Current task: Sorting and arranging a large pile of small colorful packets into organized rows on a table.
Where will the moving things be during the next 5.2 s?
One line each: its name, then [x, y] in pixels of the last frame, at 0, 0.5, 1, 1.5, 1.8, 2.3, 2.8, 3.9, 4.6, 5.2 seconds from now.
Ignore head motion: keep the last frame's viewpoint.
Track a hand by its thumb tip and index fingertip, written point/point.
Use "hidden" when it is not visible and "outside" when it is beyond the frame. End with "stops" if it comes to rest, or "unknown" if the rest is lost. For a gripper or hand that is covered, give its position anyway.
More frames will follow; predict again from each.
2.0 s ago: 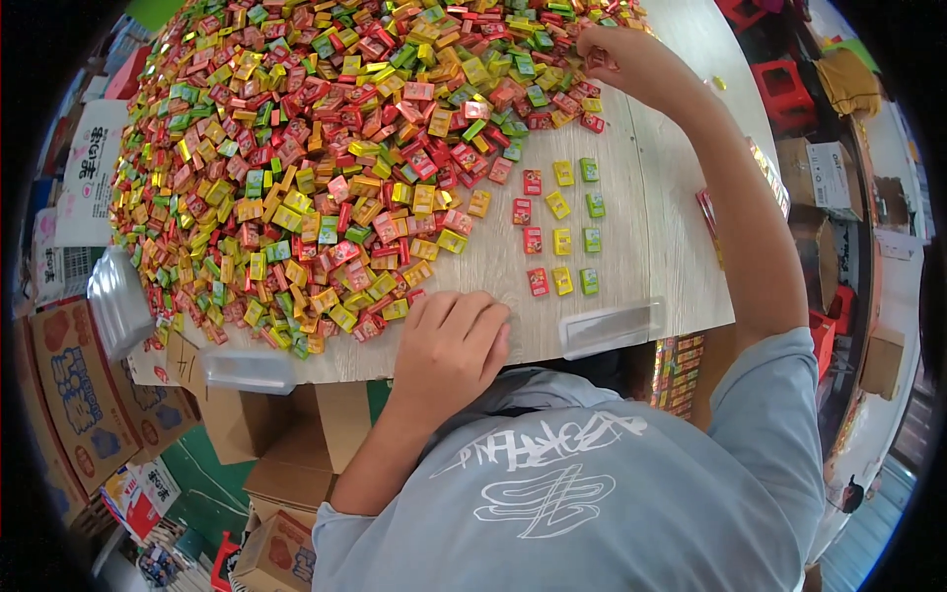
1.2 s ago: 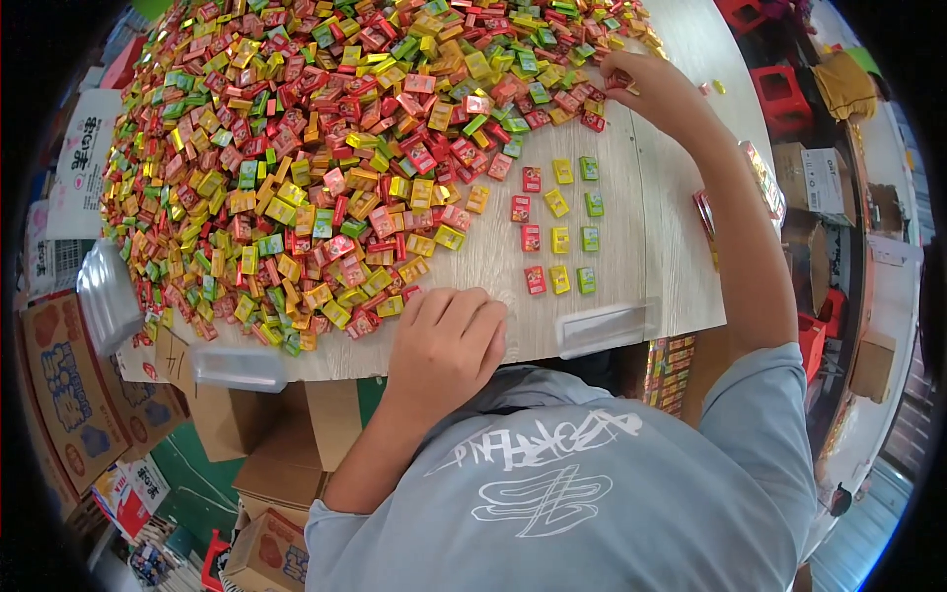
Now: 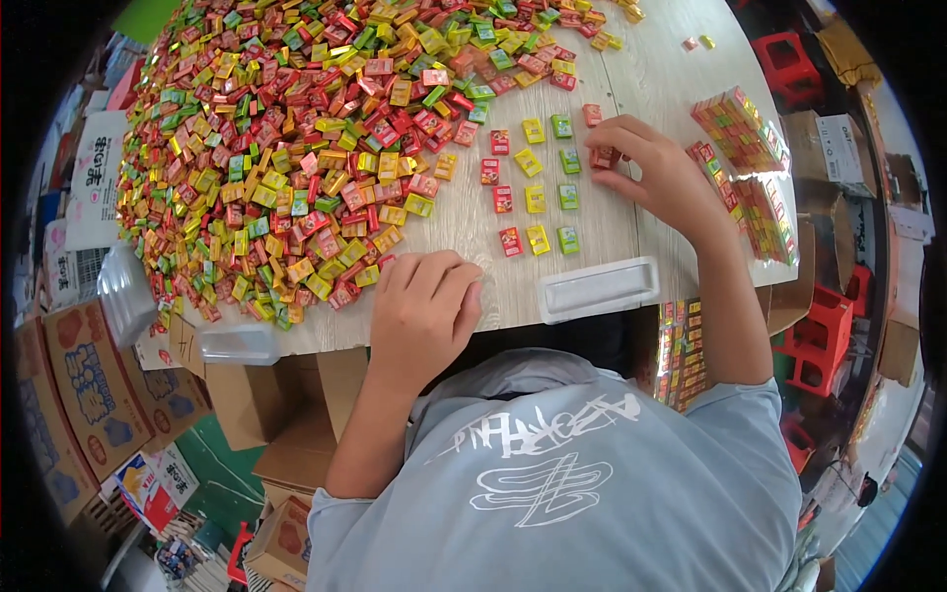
bunch of red and yellow candy packets: hidden hidden hidden hidden hidden hidden [623, 104] [623, 90] [622, 114] [607, 118]
left hand: [472, 287]/[471, 275] [470, 285]/[470, 273] [467, 284]/[468, 271] [497, 236]/[479, 187] [498, 236]/[487, 185] [499, 244]/[492, 200] [503, 239]/[492, 199] [499, 231]/[493, 201] [497, 191]/[483, 163] [513, 128]/[501, 123]
right hand: [601, 176]/[596, 150] [611, 210]/[603, 189] [597, 126]/[591, 106] [607, 253]/[615, 242] [620, 225]/[624, 211] [572, 84]/[564, 71] [628, 109]/[630, 101] [626, 92]/[617, 79] [624, 125]/[614, 92] [626, 127]/[603, 103]

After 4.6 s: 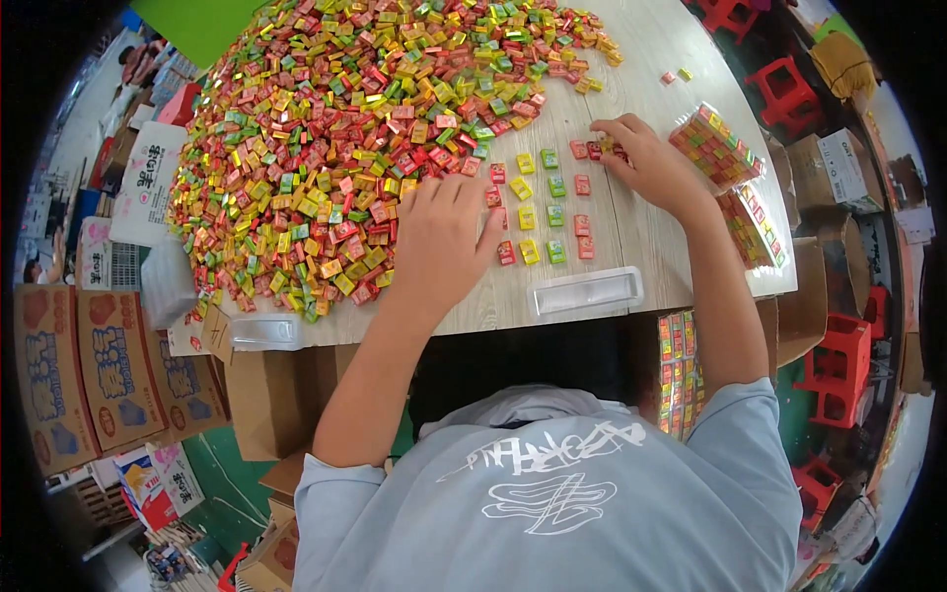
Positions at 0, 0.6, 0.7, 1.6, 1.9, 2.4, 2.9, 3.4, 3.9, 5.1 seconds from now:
pink candy packet: [579, 149] [570, 151] [561, 153] [550, 150] stops
bunch of red and yellow candy packets: [607, 147] [595, 151] [587, 153] [577, 150] stops
bunch of orange, red and pink candy packets: hidden hidden hidden hidden hidden hidden hidden hidden [546, 107] [617, 183]
left hand: [496, 214]/[484, 191] [512, 164]/[503, 161] [518, 163]/[509, 157] [534, 171]/[523, 142] [514, 176]/[506, 148] [507, 135]/[504, 126] [506, 119]/[503, 116] [534, 122]/[526, 110] [527, 127]/[530, 110] [485, 195]/[482, 184]
right hand: [609, 157]/[599, 129] [611, 159]/[591, 139] [600, 161]/[582, 143] [580, 163]/[572, 141] [567, 134]/[558, 113] [550, 120]/[555, 112] [551, 122]/[548, 103] [568, 120]/[571, 106] [556, 116]/[552, 101] [611, 192]/[606, 170]

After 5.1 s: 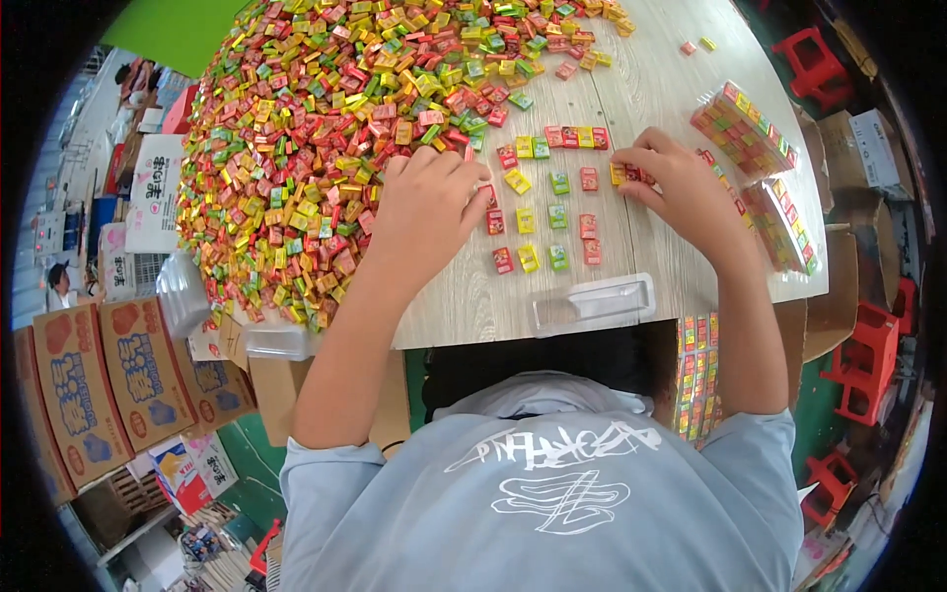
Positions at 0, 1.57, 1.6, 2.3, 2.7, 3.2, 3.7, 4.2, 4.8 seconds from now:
bunch of orange, red and pink candy packets: [630, 173] [586, 177] stops
bunch of yellow, pink and orange candy packets: hidden hidden hidden [610, 75] [626, 68] [572, 78] [586, 81] [629, 150] [612, 223]
left hand: [482, 194]/[479, 182] [526, 124]/[523, 101] [534, 118]/[533, 95] [567, 100]/[568, 76] [573, 104]/[574, 81] [543, 84]/[545, 64] [567, 102]/[570, 82] [514, 170]/[513, 145] [498, 233]/[501, 213]
right hand: [623, 184]/[618, 158] [601, 64]/[598, 46] [601, 66]/[597, 47] [610, 80]/[596, 71] [618, 68]/[614, 62] [569, 68]/[570, 61] [584, 90]/[577, 62] [628, 155]/[623, 132] [607, 235]/[600, 208]

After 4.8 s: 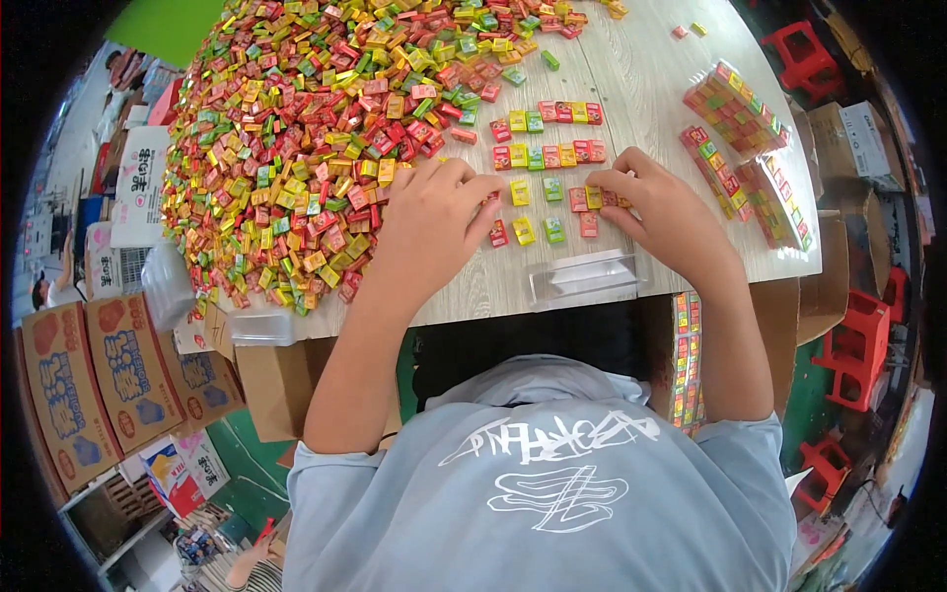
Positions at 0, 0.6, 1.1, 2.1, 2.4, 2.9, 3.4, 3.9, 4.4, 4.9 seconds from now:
pink candy packet: [579, 198] [563, 196] [558, 188] stops
bunch of yellow, pink and orange candy packets: [608, 197] [593, 188] stops
bunch of green and red candy packets: hidden hidden hidden hidden hidden hidden hidden [559, 56] [566, 62] [617, 104]
left hand: [492, 207]/[496, 187] [506, 205]/[512, 179] [525, 207]/[523, 184] [525, 216]/[524, 185] [501, 166]/[490, 138] [490, 119]/[489, 101] [491, 119]/[488, 106] [529, 99]/[529, 77] [537, 89]/[532, 72] [515, 140]/[514, 115]
right hand: [604, 209]/[596, 182] [586, 198]/[591, 171] [564, 194]/[589, 168] [568, 199]/[590, 175] [564, 107]/[570, 85] [521, 99]/[510, 78] [506, 99]/[495, 80] [561, 60]/[550, 47] [571, 70]/[560, 53] [612, 118]/[605, 96]

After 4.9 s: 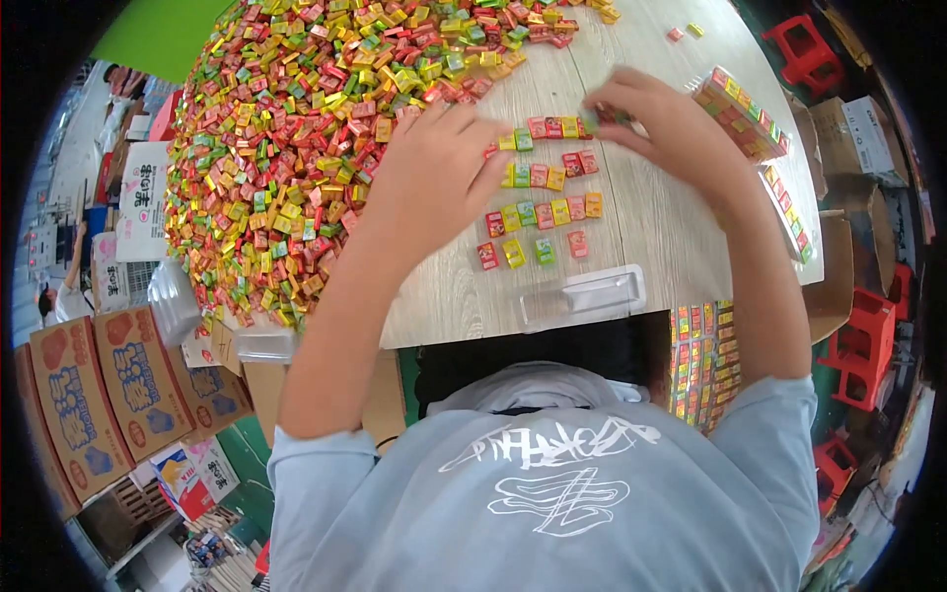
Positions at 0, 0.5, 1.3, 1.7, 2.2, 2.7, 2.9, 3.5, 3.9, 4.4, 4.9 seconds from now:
pink candy packet: [577, 244] [577, 244] [549, 252] [539, 258] [531, 257] [579, 307] [573, 301] [547, 286] [548, 297] [554, 302] hidden
bunch of green and red candy packets: [604, 115] [612, 237] [582, 251] [572, 253] [563, 253] [607, 307] [605, 295] [582, 282] [581, 296] [584, 299] hidden
clear plastic tray: [580, 297] [580, 297] [580, 297] [580, 297] [580, 297] [580, 297] [577, 298] [550, 281] [549, 293] [550, 299] [704, 175]
left hand: [500, 161]/[499, 134] [497, 270]/[495, 249] [505, 286]/[502, 257] [512, 284]/[513, 244] [513, 277]/[517, 243] [553, 334]/[562, 297] [542, 336]/[548, 295] [514, 332]/[521, 292] [512, 322]/[518, 297] [513, 327]/[515, 277] [515, 329]/[509, 268]
right hand: [599, 131]/[592, 108] [618, 251]/[606, 220] [578, 269]/[564, 235] [572, 270]/[558, 236] [561, 267]/[545, 238] [605, 320]/[597, 289] [605, 317]/[602, 281] [600, 320]/[591, 300] [579, 318]/[583, 298] [586, 313]/[594, 303] [716, 223]/[723, 220]

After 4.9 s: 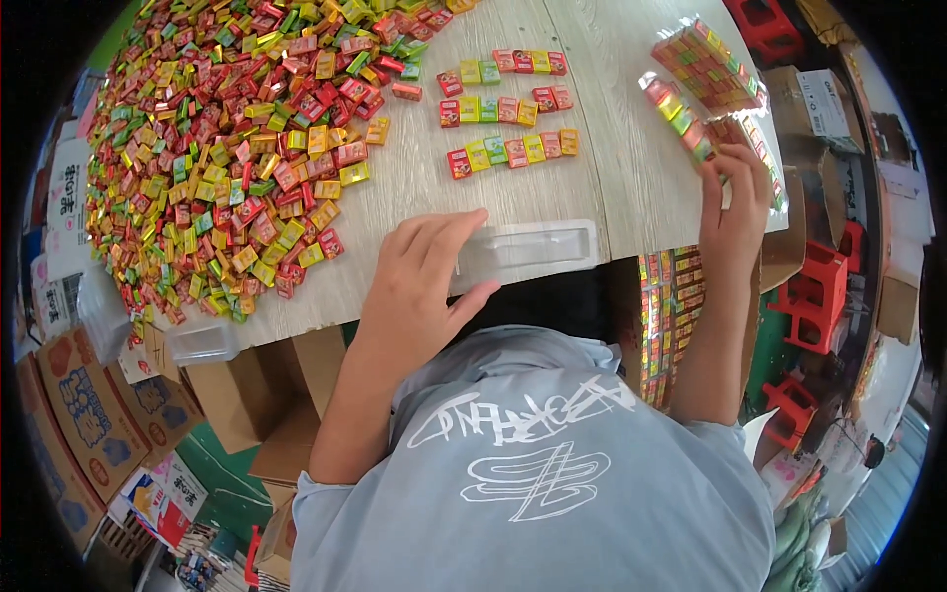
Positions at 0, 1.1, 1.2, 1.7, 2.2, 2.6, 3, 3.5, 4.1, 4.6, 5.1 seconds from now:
pink candy packet: [515, 152] [515, 152] [515, 152] [510, 165] [522, 187] [527, 251] [521, 246] [527, 249] [568, 248] hidden hidden
bunch of yellow, pink and orange candy packets: [550, 144] [550, 144] [550, 144] [546, 163] [557, 188] [560, 247] [555, 242] [575, 244] [600, 246] hidden hidden
clear plastic tray: [525, 252] [525, 252] [525, 252] [525, 252] [525, 252] [523, 250] [519, 242] [521, 245] [551, 248] [689, 119] [700, 119]
left hand: [486, 286]/[480, 215] [449, 205]/[432, 153] [455, 203]/[441, 148] [488, 193]/[487, 144] [507, 215]/[502, 179] [501, 301]/[497, 240] [493, 295]/[483, 236] [481, 278]/[495, 226] [477, 275]/[490, 201] [492, 268]/[496, 202] [462, 139]/[449, 91]
right hand: [698, 169]/[706, 167] [702, 150]/[715, 146] [668, 153]/[683, 137] [547, 186]/[539, 143] [553, 210]/[547, 168] [563, 274]/[558, 231] [556, 281]/[556, 243] [554, 259]/[564, 245] [596, 262]/[610, 246] [712, 147]/[723, 150] [602, 126]/[615, 98]

